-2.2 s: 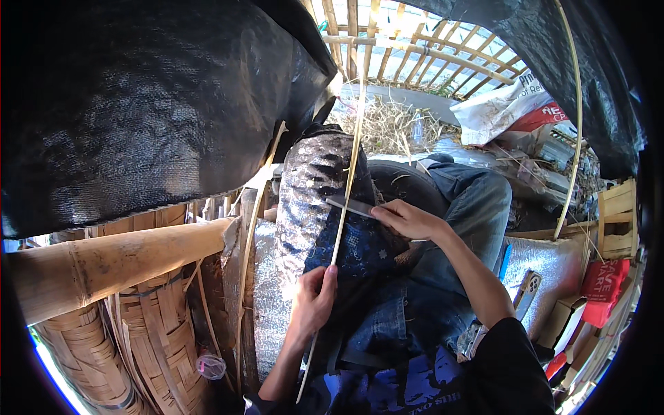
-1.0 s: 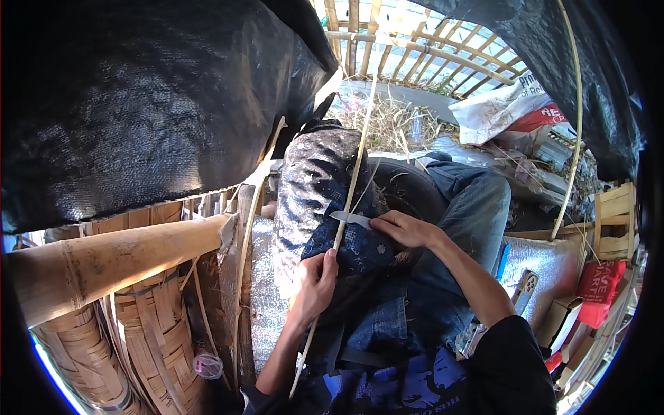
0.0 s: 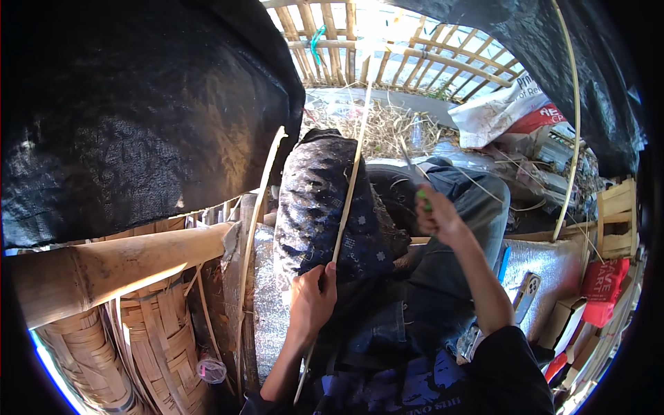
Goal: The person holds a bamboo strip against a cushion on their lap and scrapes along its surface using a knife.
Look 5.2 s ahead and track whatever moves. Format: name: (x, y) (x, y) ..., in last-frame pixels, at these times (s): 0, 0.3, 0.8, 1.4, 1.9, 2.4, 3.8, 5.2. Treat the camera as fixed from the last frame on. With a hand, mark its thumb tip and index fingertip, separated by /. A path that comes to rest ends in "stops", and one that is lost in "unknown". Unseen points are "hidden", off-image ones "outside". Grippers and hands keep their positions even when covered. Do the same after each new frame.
thin bamboo strip: (343, 220) (337, 220) (330, 223) (335, 216) (338, 214) (358, 214) (341, 235) (340, 231)
green-handled knife: (420, 188) (418, 204) (358, 236) (404, 142) (400, 146) (411, 127) (370, 226) (417, 177)
left hand: (332, 264)/(324, 286) (324, 266)/(317, 290) (312, 286)/(305, 302) (294, 337)/(288, 350) (296, 330)/(290, 346) (294, 336)/(287, 345) (325, 303)/(321, 317) (320, 305)/(321, 323)
right hand: (426, 183)/(424, 207) (418, 208)/(426, 211) (363, 240)/(378, 238) (392, 146)/(402, 147) (392, 150)/(403, 154) (398, 127)/(393, 132) (368, 233)/(383, 228) (407, 185)/(414, 186)

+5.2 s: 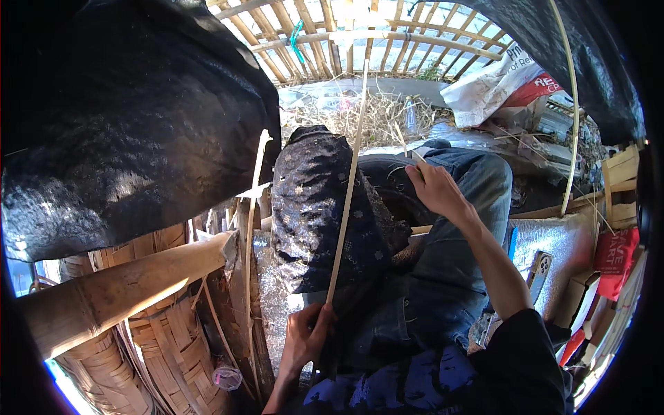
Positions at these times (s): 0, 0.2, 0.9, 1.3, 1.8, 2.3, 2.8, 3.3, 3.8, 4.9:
green-handled knife: (421, 164) (375, 210) (370, 207) (363, 176) (372, 160) (383, 189) (383, 166) (387, 124) (376, 124) (381, 136)
left hand: (328, 304)/(330, 322) (318, 301)/(325, 324) (324, 311)/(319, 324) (328, 313)/(322, 327) (326, 325)/(320, 340) (327, 320)/(323, 333) (326, 326)/(320, 339) (321, 331)/(321, 342) (327, 316)/(327, 328) (322, 313)/(327, 336)
right hand: (410, 173)/(419, 173) (379, 213)/(389, 209) (371, 215)/(391, 215) (361, 181)/(383, 183) (373, 169)/(388, 170) (387, 195)/(406, 204) (384, 171)/(400, 175) (366, 129)/(376, 140) (352, 137)/(364, 139) (376, 137)/(389, 149)

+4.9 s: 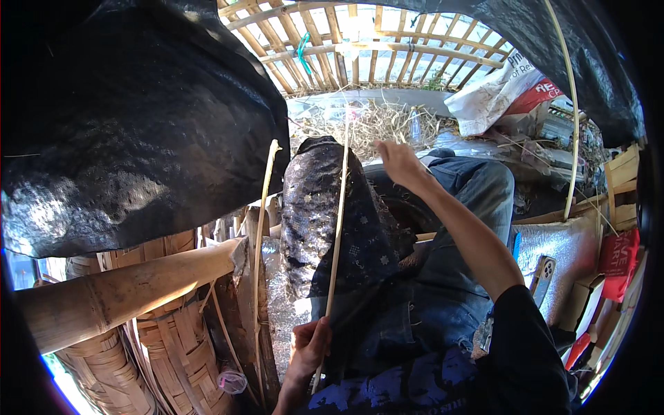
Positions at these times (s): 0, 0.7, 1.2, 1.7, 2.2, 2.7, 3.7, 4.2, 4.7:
thin bamboo strip: (337, 241) (341, 242) (344, 236) (328, 245) (329, 247) (340, 248) (341, 254) stops
green-handled knife: (380, 147) (379, 162) (371, 133) (369, 229) (362, 210) (359, 177) (378, 206) (370, 208) (363, 185)
left hand: (325, 318)/(330, 341) (331, 329)/(327, 346) (330, 310)/(329, 322) (325, 287)/(329, 314) (326, 288)/(329, 317) (337, 293)/(340, 317) (330, 286)/(338, 308) (330, 290)/(338, 311) (329, 296)/(338, 318)
right hand: (375, 148)/(387, 160) (374, 161)/(388, 169) (352, 148)/(364, 152) (372, 234)/(386, 228) (360, 217)/(374, 211) (357, 179)/(373, 185) (381, 210)/(399, 213) (372, 213)/(385, 217) (363, 186)/(373, 193)

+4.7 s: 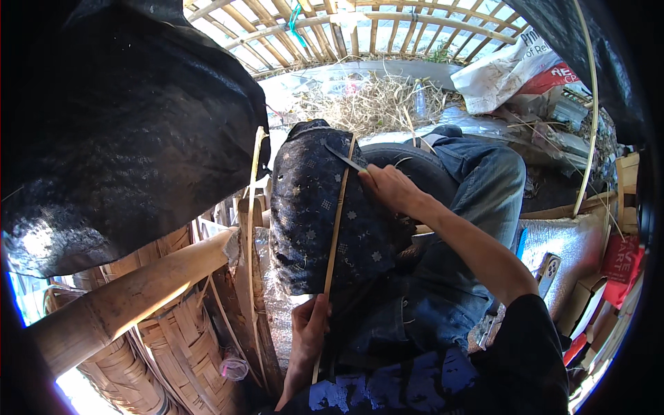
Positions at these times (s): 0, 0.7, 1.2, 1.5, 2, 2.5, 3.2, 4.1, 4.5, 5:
thin bamboo strip: (333, 249) (332, 242) (333, 242) (329, 239) (316, 245) (312, 246) (333, 257) (338, 244) stops
green-handled knife: (361, 170) (366, 199) (348, 172) (367, 136) (344, 199) (337, 196) (359, 203) (368, 135) (361, 188) (376, 138)
left hand: (322, 295)/(332, 315) (328, 292)/(330, 302) (329, 297)/(330, 311) (323, 299)/(326, 319) (310, 298)/(316, 323) (308, 299)/(318, 323) (325, 288)/(331, 312) (330, 294)/(326, 307) (335, 292)/(330, 308) (336, 290)/(331, 306)
right hand: (362, 172)/(373, 179) (367, 204)/(385, 206) (346, 177)/(365, 181) (361, 131)/(373, 143) (345, 205)/(364, 204) (337, 203)/(358, 199) (359, 208)/(376, 212) (372, 130)/(382, 142) (365, 185)/(378, 198) (378, 137)/(395, 146)

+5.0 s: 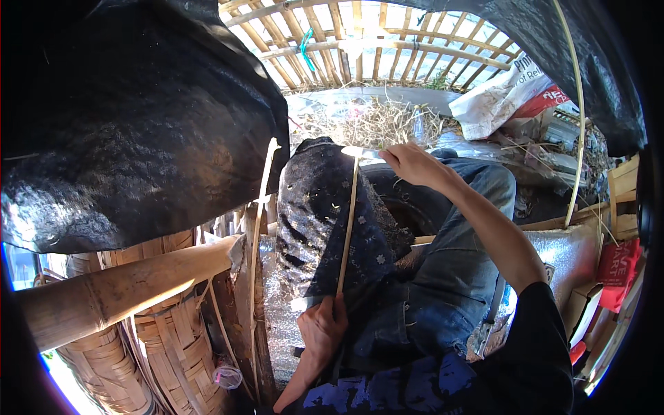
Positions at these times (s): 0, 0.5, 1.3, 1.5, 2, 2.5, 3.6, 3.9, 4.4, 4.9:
thin bamboo strip: (345, 254) (353, 255) (343, 249) (341, 246) (344, 249) (343, 244) (328, 250) (331, 250) (332, 249) (330, 244)
green-handled knife: (380, 155) (395, 166) (383, 159) (374, 200) (376, 162) (376, 137) (356, 186) (370, 156) (364, 207) (362, 241)
left hand: (339, 295)/(333, 311) (343, 297)/(335, 313) (336, 290)/(330, 306) (337, 288)/(331, 304) (339, 287)/(333, 302) (338, 286)/(333, 302) (320, 286)/(322, 315) (322, 286)/(323, 312) (323, 286)/(325, 312) (324, 278)/(329, 304)
right hand: (382, 153)/(396, 162) (396, 162)/(405, 176) (383, 156)/(394, 172) (375, 192)/(388, 206) (375, 158)/(389, 169) (379, 136)/(392, 148) (359, 177)/(369, 188) (370, 158)/(375, 178) (365, 207)/(367, 219) (365, 230)/(373, 241)

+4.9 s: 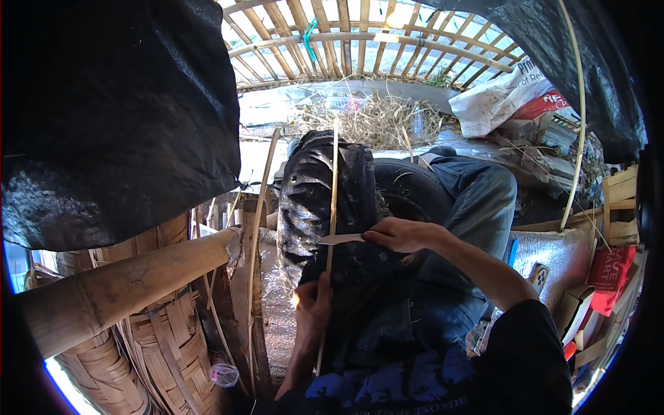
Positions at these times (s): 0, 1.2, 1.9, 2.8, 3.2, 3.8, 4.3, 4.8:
thin bamboo strip: (331, 241) (329, 244) (332, 238) (333, 238) (344, 243) (336, 246) (331, 255) (334, 266)
green-handled knife: (363, 238) (357, 205) (367, 193) (380, 194) (377, 200) (371, 191) (363, 196) (379, 170)
left hand: (326, 275)/(329, 302) (324, 272)/(330, 296) (325, 290)/(328, 313) (327, 283)/(320, 303) (339, 297)/(331, 315) (328, 311)/(322, 327) (323, 327)/(316, 345) (323, 355)/(317, 356)
right hand: (367, 226)/(374, 238) (361, 208)/(369, 217) (370, 191)/(375, 205) (387, 201)/(393, 196) (378, 210)/(391, 206) (376, 196)/(385, 192) (368, 203)/(376, 195) (381, 172)/(388, 169)

